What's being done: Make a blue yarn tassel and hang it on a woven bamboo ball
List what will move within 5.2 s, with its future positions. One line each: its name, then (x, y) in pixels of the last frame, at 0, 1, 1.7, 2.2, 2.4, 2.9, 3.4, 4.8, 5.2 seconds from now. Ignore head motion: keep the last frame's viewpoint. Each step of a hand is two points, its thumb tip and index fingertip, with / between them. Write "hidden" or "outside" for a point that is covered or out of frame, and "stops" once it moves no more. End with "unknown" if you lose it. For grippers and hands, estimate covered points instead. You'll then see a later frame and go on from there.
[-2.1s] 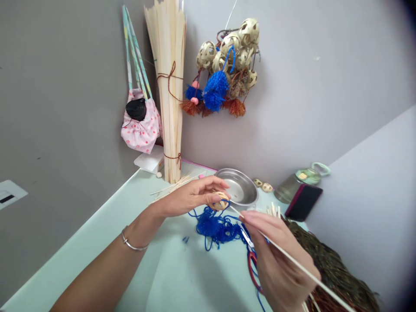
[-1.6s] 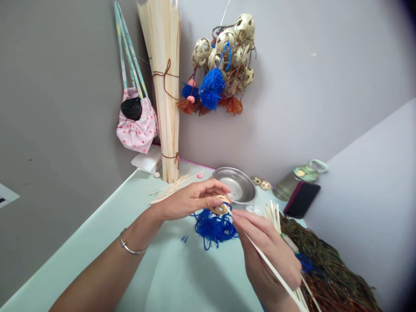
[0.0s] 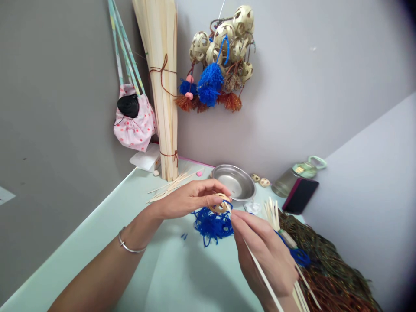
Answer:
single flat bamboo strip: (259, 266) (248, 269) (254, 268) (257, 269) (254, 269) (248, 270) (251, 270) (251, 266) (253, 267)
left hand: (226, 199)/(234, 197) (226, 201)/(235, 198) (226, 208)/(235, 198) (222, 201)/(232, 195) (222, 202)/(233, 196) (224, 207)/(234, 198) (228, 216)/(237, 202) (224, 206)/(231, 197) (224, 209)/(229, 196)
right hand: (239, 230)/(232, 214) (241, 233)/(229, 219) (238, 229)/(233, 220) (239, 231)/(231, 223) (239, 233)/(229, 224) (244, 233)/(227, 224) (239, 226)/(226, 218) (238, 233)/(228, 224) (236, 232)/(229, 225)

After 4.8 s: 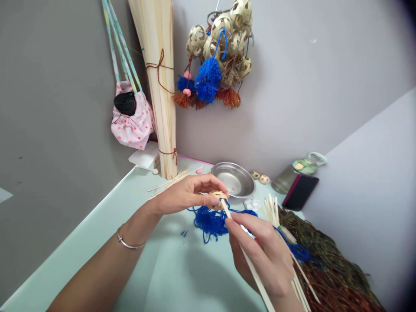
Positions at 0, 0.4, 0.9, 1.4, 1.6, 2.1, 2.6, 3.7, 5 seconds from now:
woven bamboo ball with blue tassel: (218, 200) (218, 199) (219, 202) (220, 201) (219, 201) (223, 206) (218, 208) (211, 191) (219, 204)
single flat bamboo strip: (249, 262) (251, 262) (252, 261) (258, 263) (256, 263) (262, 267) (266, 263) (245, 197) (262, 186)
left hand: (222, 202)/(229, 193) (222, 205)/(228, 193) (224, 208)/(231, 196) (225, 207)/(232, 196) (223, 206)/(230, 196) (228, 213)/(235, 199) (221, 194)/(225, 198) (215, 181)/(218, 185) (232, 214)/(235, 208)
right hand: (237, 229)/(226, 221) (234, 228)/(227, 221) (235, 227)/(226, 219) (235, 226)/(229, 221) (235, 227)/(228, 222) (235, 220)/(227, 214) (234, 221)/(226, 216) (231, 204)/(229, 215) (239, 203)/(239, 207)

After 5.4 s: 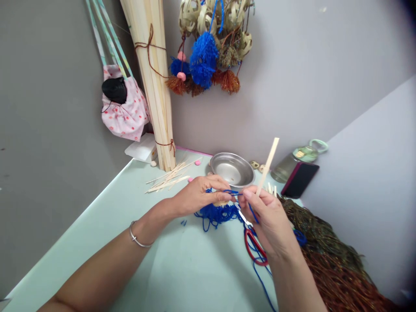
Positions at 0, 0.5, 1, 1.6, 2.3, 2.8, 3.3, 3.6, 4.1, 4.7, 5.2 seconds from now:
woven bamboo ball with blue tassel: (221, 199) (230, 207) (229, 208) (224, 206) (231, 205) (234, 202) (232, 203) (231, 214) (239, 207) (234, 210) (235, 210)
single flat bamboo strip: (265, 172) (277, 169) (270, 175) (265, 176) (269, 175) (275, 173) (262, 177) (248, 184) (262, 179) (241, 186) (243, 186)
left hand: (234, 198)/(238, 201) (233, 198)/(235, 196) (236, 198)/(239, 198) (236, 196)/(237, 184) (225, 182)/(227, 178) (226, 188)/(224, 195) (225, 181)/(222, 187) (226, 182)/(224, 183) (225, 183)/(222, 194) (228, 195)/(229, 197) (227, 195)/(215, 193)
right hand: (243, 189)/(243, 199) (255, 185)/(245, 199) (241, 191)/(241, 189) (235, 192)/(235, 191) (240, 192)/(242, 190) (243, 192)/(245, 190) (234, 193)/(232, 189) (228, 198)/(226, 198) (239, 194)/(237, 195) (234, 198)/(231, 203) (234, 198)/(231, 204)

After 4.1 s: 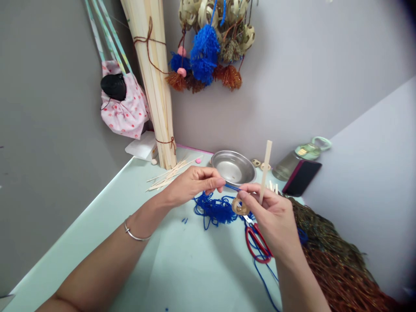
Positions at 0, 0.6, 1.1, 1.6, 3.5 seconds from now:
woven bamboo ball with blue tassel: (240, 205) (236, 208) (236, 208) (238, 198) outside
single flat bamboo strip: (265, 177) (243, 184) (245, 184) (266, 173) hidden
left hand: (227, 181)/(223, 193) (229, 193)/(230, 195) (228, 193)/(217, 191) (239, 171)/(225, 174) outside
right hand: (240, 192)/(239, 193) (235, 196)/(232, 201) (236, 196)/(232, 202) (249, 184)/(244, 190) unknown

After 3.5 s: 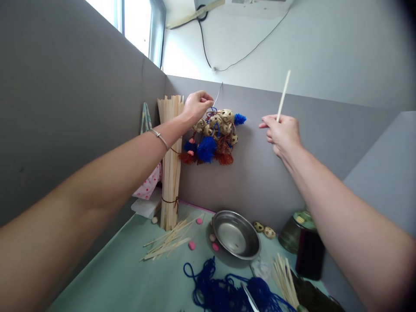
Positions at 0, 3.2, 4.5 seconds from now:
loose bunch of bamboo strips: (268, 283) (268, 283) outside
left hand: (211, 105)/(213, 104) outside outside

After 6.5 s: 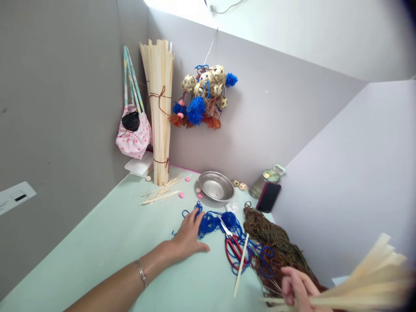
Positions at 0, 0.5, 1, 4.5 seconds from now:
loose bunch of bamboo strips: hidden hidden (343, 290) (156, 168)
tangle of blue yarn: (213, 224) (256, 236) (243, 235) (243, 235)
red-handled scissors: (233, 244) (273, 260) hidden (305, 248)
left hand: (209, 250)/(204, 212) (265, 287)/(257, 233) (257, 277)/(256, 250) (177, 179)/(172, 191)

